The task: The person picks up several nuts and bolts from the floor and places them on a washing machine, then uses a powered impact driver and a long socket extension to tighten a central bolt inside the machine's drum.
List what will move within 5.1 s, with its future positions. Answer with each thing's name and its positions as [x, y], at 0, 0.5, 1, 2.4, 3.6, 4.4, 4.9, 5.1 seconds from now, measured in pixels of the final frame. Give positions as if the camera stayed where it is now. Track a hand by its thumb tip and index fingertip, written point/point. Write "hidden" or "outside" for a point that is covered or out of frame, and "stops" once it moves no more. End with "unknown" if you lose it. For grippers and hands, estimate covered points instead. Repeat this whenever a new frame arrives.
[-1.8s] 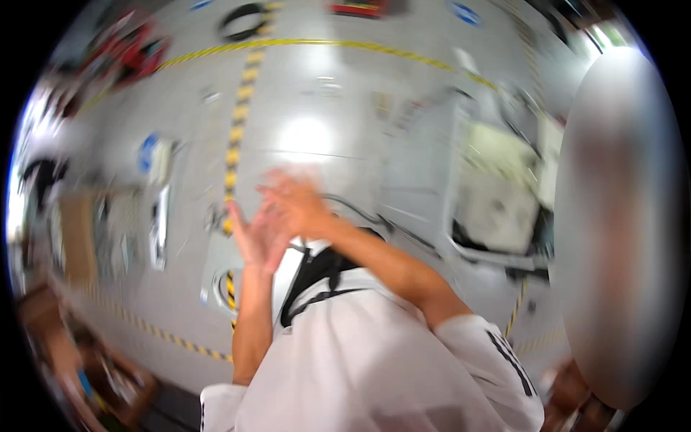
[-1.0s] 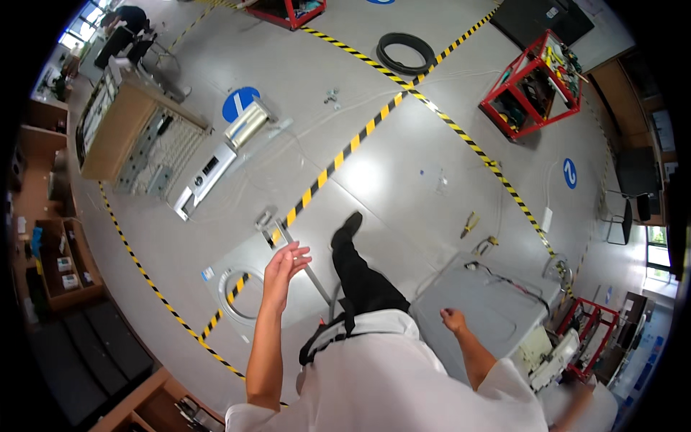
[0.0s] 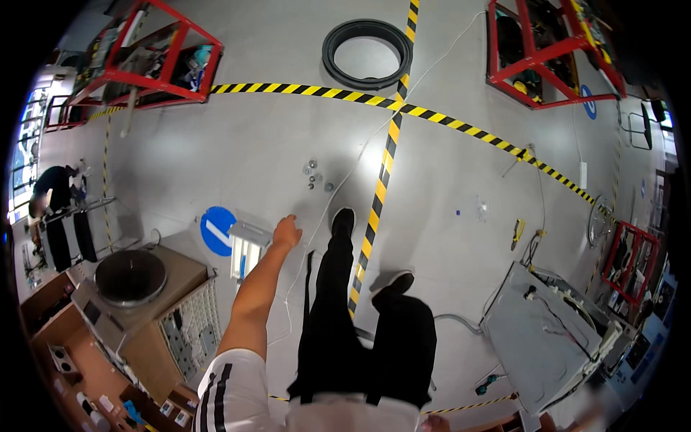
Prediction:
dark metal bolt with washer: [312, 180] [310, 184] [307, 192] hidden [445, 411] outside outside outside
metal bolt with washer: [310, 187] [310, 187] [306, 186] [291, 203] outside outside outside [541, 428]
left hand: [300, 232]/[294, 218] [311, 194]/[308, 178] [307, 196]/[303, 193] [289, 203]/[285, 205] [449, 416]/[453, 414] outside [513, 424]/[511, 421] [534, 414]/[531, 413]
right hand: [436, 415]/[431, 418] [417, 394]/[411, 397] [410, 403]/[404, 405] [396, 377]/[392, 380] [447, 420]/[447, 408] outside outside outside/[505, 431]

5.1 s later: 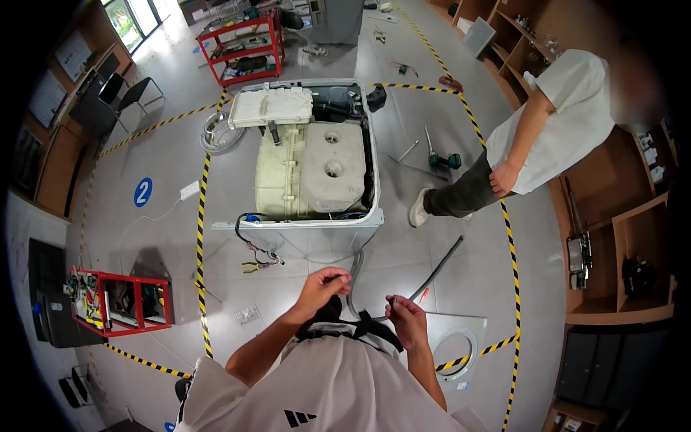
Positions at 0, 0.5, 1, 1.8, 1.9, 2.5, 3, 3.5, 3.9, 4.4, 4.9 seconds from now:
dark metal bolt with washer: [391, 300] [387, 238] [408, 157] [389, 143] [385, 144] [372, 159] [367, 153] [361, 159] [347, 138] [341, 142] [340, 142]
metal bolt with washer: [343, 279] [335, 232] [356, 195] [334, 193] [338, 194] [328, 196] [319, 186] [314, 200] [319, 210] hidden hidden
left hand: [343, 280]/[348, 276] [334, 231]/[336, 226] [357, 197]/[354, 191] [337, 194]/[335, 188] [331, 193]/[333, 188] [320, 193]/[332, 191] [309, 182]/[327, 177] [307, 197]/[318, 194] [315, 207]/[321, 205] [313, 211]/[319, 208] unknown
right hand: [397, 305]/[394, 299] [393, 240]/[392, 235] [412, 162]/[406, 155] [391, 147]/[387, 139] [392, 146]/[383, 143] [381, 157]/[374, 158] [374, 154]/[370, 152] [367, 155]/[363, 156] [351, 138]/[349, 134] [343, 141]/[339, 139] [341, 142]/[341, 140]

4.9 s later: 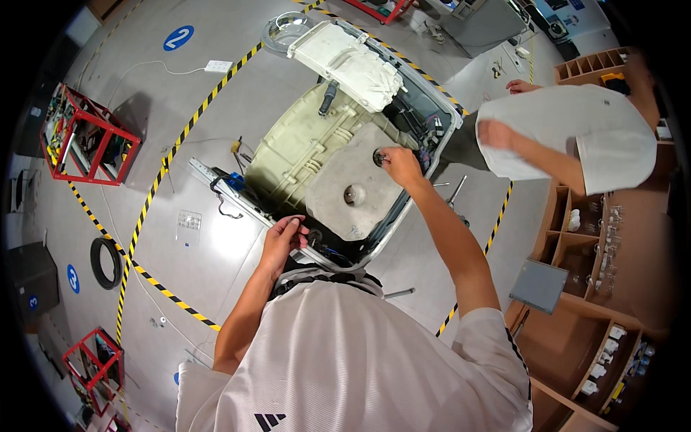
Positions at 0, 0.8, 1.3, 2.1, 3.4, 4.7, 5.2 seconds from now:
metal bolt with washer: hidden hidden hidden [299, 226] [307, 221] [325, 217] [337, 225]
right hand: [382, 159]/[384, 156] [380, 161]/[381, 155] [372, 158]/[374, 159] [372, 159]/[371, 155] [379, 160]/[381, 156] [343, 226]/[341, 216] [338, 228]/[342, 219]

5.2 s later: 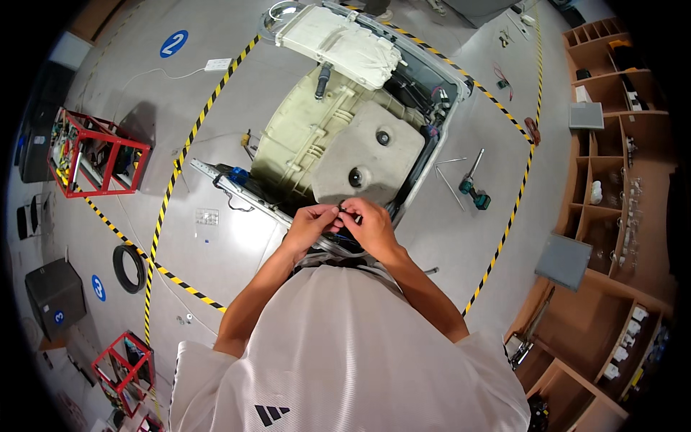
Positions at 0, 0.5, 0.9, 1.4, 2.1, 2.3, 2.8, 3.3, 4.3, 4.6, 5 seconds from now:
metal bolt with washer: [343, 211] [349, 214] [363, 199] [357, 177] stops
left hand: [335, 210]/[342, 212] [340, 212]/[344, 212] [339, 214]/[342, 208] [332, 215]/[333, 211] [332, 215]/[334, 214] [332, 215]/[335, 215] [330, 214]/[334, 213] [330, 214]/[333, 212] [330, 218]/[334, 216] [333, 224]/[335, 217] [346, 194]/[347, 184]
right hand: [344, 214]/[348, 204] [348, 216]/[348, 207] [364, 201]/[366, 193] [364, 177]/[365, 177] [360, 181]/[367, 180] [360, 180]/[366, 178] [366, 179]/[367, 181] [362, 178]/[366, 178] [364, 180]/[371, 179] [427, 219]/[429, 217] [411, 307]/[409, 308]

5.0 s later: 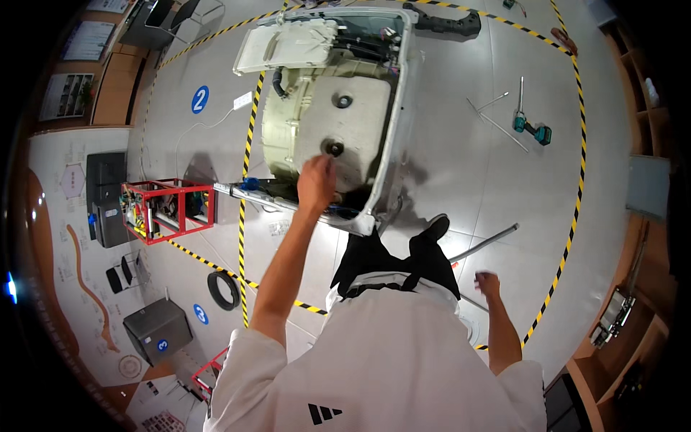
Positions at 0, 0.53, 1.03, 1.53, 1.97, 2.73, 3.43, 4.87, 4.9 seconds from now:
steel T-handle socket wrench: [489, 104] [489, 104] [489, 104] [489, 104] [489, 102] [498, 92] [461, 3] [359, 3] [370, 2]
left hand: [332, 167]/[330, 158] [323, 153]/[317, 149] [322, 163]/[318, 163] [354, 171]/[334, 178] [368, 137]/[348, 146] [374, 189]/[353, 202] [512, 255]/[516, 258] [426, 167]/[422, 166] [428, 161]/[423, 161]
right hand: [477, 274]/[476, 275] [490, 283]/[488, 286] [527, 204]/[526, 210] [497, 130]/[498, 131] [486, 111]/[486, 110] [516, 105]/[512, 101] [463, 14]/[457, 14] [362, 15]/[353, 15] [372, 12]/[364, 11]

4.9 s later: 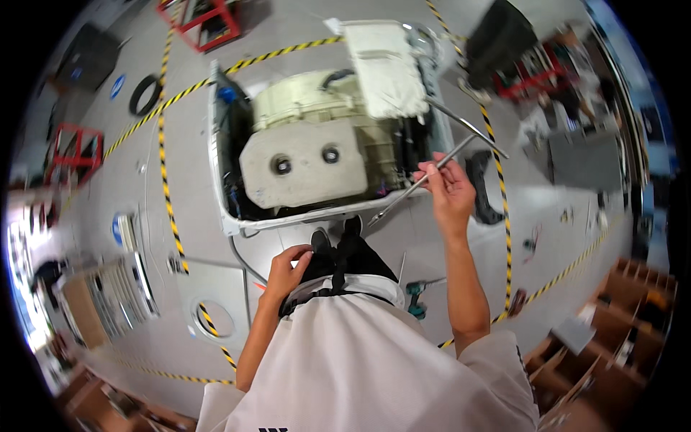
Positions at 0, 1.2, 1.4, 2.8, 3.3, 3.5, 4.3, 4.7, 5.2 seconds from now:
steel T-handle socket wrench: [442, 163] [438, 181] [414, 125] hidden hidden hidden [406, 143] stops
teal impact driver with long socket extension: [415, 293] [415, 293] [415, 293] [409, 292] [448, 323] [465, 355] [441, 375] [381, 381] [369, 324]
left hand: [309, 254]/[310, 248] [409, 208]/[404, 215] [401, 142]/[394, 153] [363, 277]/[361, 272] [380, 309]/[378, 305] [405, 335]/[402, 330] [358, 358]/[359, 347] [343, 385]/[372, 357] [311, 335]/[348, 296]
right hand: [432, 166]/[433, 154] [430, 301]/[428, 295] [432, 305]/[432, 300] [406, 297]/[414, 295] [440, 318]/[436, 322] [452, 350]/[452, 350] [416, 384]/[423, 362] [353, 391]/[348, 371] [342, 353]/[333, 317]

